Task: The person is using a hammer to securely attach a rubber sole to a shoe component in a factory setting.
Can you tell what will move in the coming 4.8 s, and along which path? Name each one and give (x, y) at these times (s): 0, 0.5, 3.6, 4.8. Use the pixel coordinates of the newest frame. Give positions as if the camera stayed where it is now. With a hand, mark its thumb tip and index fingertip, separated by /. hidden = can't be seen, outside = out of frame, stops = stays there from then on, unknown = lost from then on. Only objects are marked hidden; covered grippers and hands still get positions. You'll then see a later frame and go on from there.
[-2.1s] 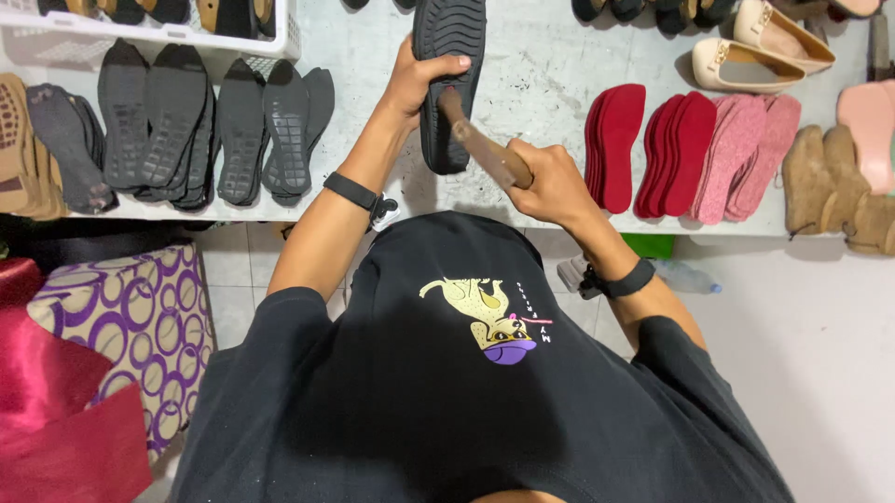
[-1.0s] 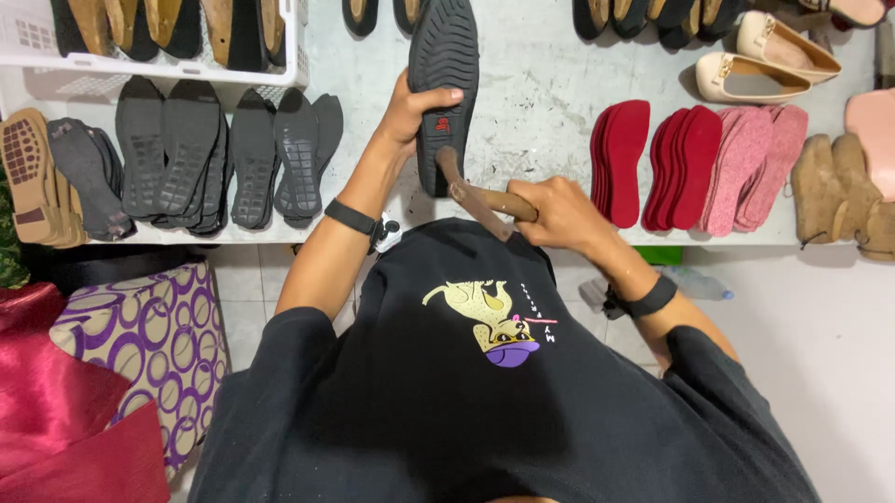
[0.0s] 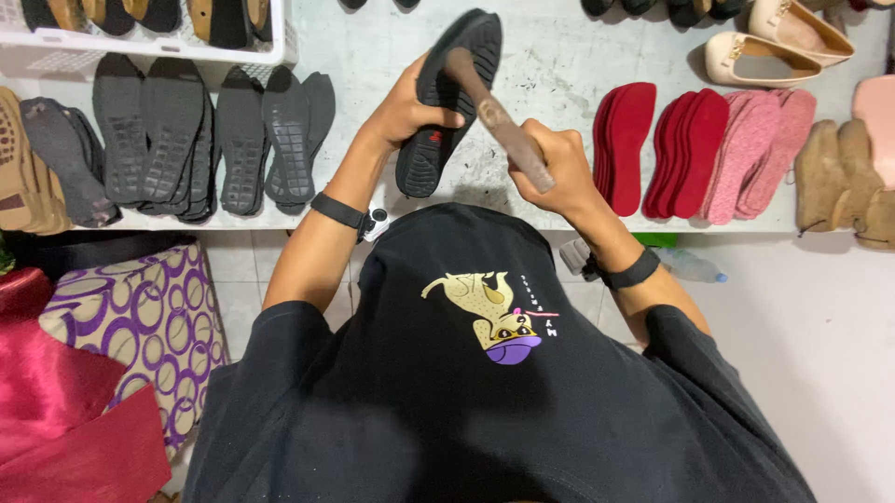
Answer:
black shoe on wooden last: (445, 101) (431, 118) (460, 78) (407, 127)
wooden-handled hammer: (509, 133) (531, 108) hidden (527, 120)
right hand: (513, 153)/(521, 145) (518, 133)/(525, 112) (442, 111)/(464, 41) (437, 201)/(440, 104)

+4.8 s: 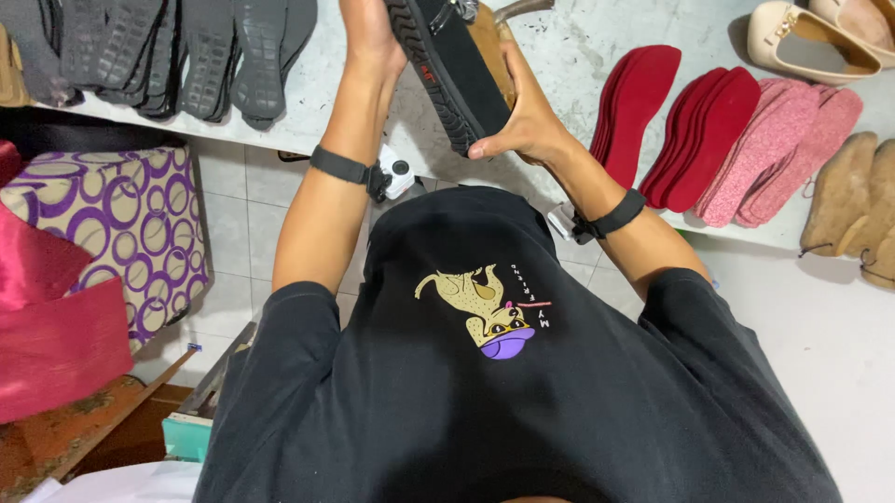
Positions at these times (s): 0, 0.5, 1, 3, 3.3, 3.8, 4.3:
black shoe on wooden last: (454, 63) (486, 65) (433, 69) outside outside outside outside
right hand: (473, 156)/(496, 41) (438, 150)/(499, 72) (386, 147)/(439, 74) (65, 34)/outside outside outside outside

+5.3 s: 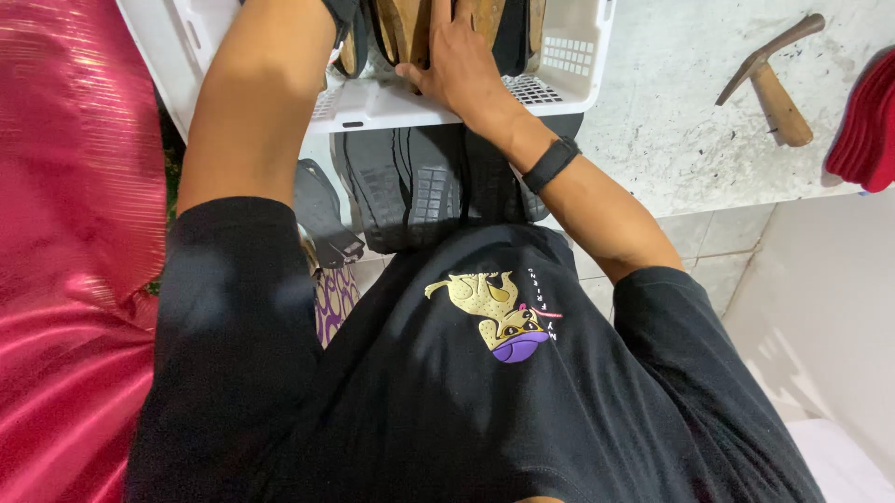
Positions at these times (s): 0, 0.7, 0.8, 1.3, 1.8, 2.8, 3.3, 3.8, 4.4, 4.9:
black shoe on wooden last: (406, 34) (450, 7) stops
black shoe on wooden last: hidden hidden hidden hidden hidden outside outside outside outside (763, 0)
right hand: (402, 71)/outside (529, 118)/(550, 82) (564, 138)/(583, 104) (809, 162)/(846, 135) outside outside outside (772, 21)/outside (689, 8)/outside (735, 15)/outside

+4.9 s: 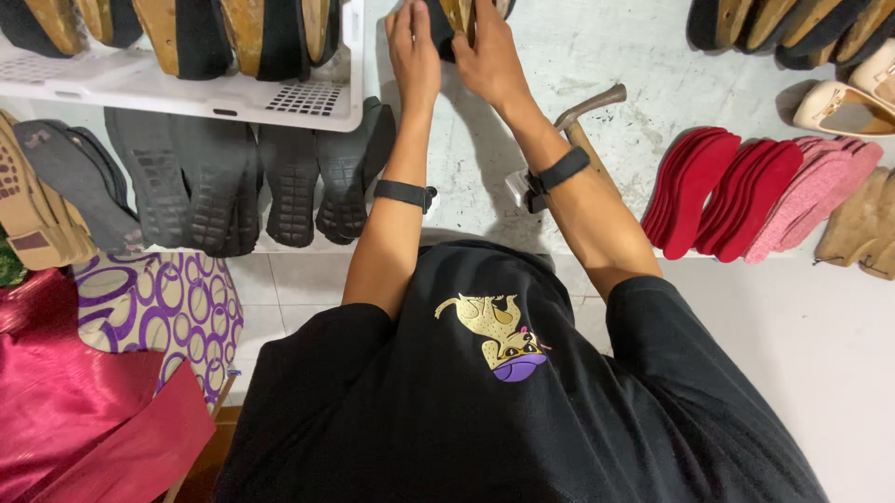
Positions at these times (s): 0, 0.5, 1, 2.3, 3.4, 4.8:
black shoe on wooden last: (454, 22) (549, 113) (703, 148) (690, 137) (559, 140) (585, 129)
left hand: (418, 13)/outside (480, 30)/(557, 3) (639, 45)/(696, 15) (632, 66)/(663, 31) (566, 113)/(550, 69) (504, 126)/(485, 111)
right hand: (461, 34)/outside (560, 121)/(566, 53) (702, 144)/(726, 61) (745, 122)/(734, 66) (599, 114)/(569, 101) (591, 103)/(609, 86)

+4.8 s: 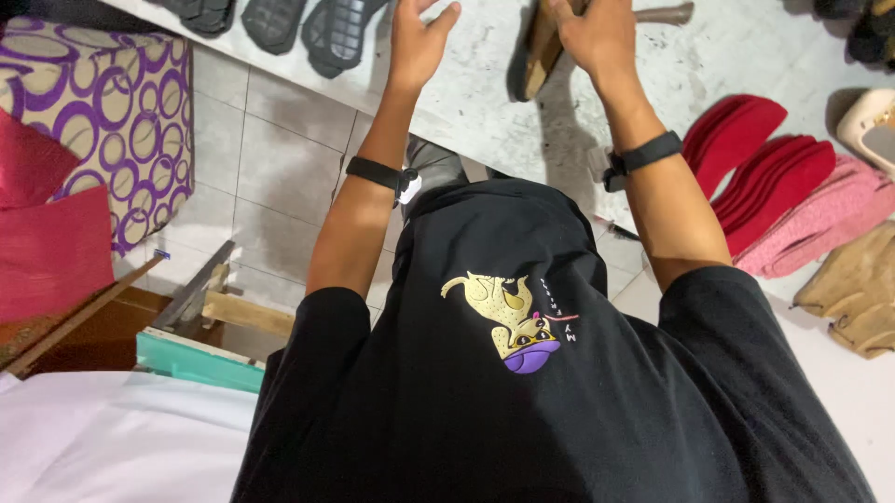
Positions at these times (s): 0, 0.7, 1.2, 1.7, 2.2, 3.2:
black shoe on wooden last: (543, 45) (643, 42) (643, 42) (643, 42) outside outside
black rubber sole: (344, 25) (423, 18) (418, 25) (429, 39) (435, 17) outside
left hand: (455, 10)/outside (419, 41)/outside (430, 61)/outside (401, 53)/(394, 4) outside outside
right hand: outside (459, 57)/(452, 18) (424, 5)/(439, 10) (426, 35)/(417, 12) (436, 1)/(435, 6) outside

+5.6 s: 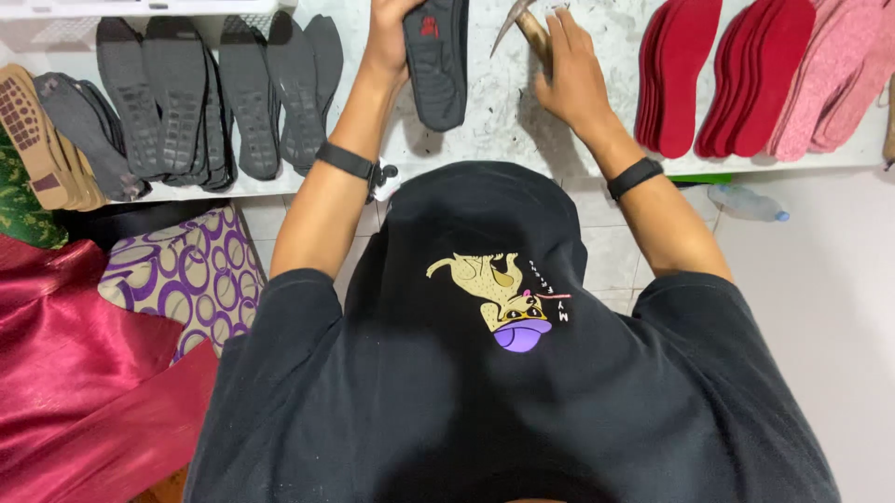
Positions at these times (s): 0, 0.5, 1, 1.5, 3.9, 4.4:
wooden-handled hammer: (533, 31) (548, 52) (522, 110) (517, 136) (461, 110) (477, 148)
black shoe on wooden last: (436, 61) (416, 75) (441, 76) (444, 83) (442, 56) hidden
black rubber sole: (436, 56) (416, 69) (442, 71) (443, 78) (438, 61) hidden
left hand: outside (412, 24)/outside (440, 23)/outside (453, 34)/(447, 4) unknown
right hand: (543, 74)/(551, 16) (558, 92)/(557, 76) (532, 155)/(539, 134) (541, 168)/(541, 152) (430, 106)/(470, 61) (482, 145)/(507, 149)

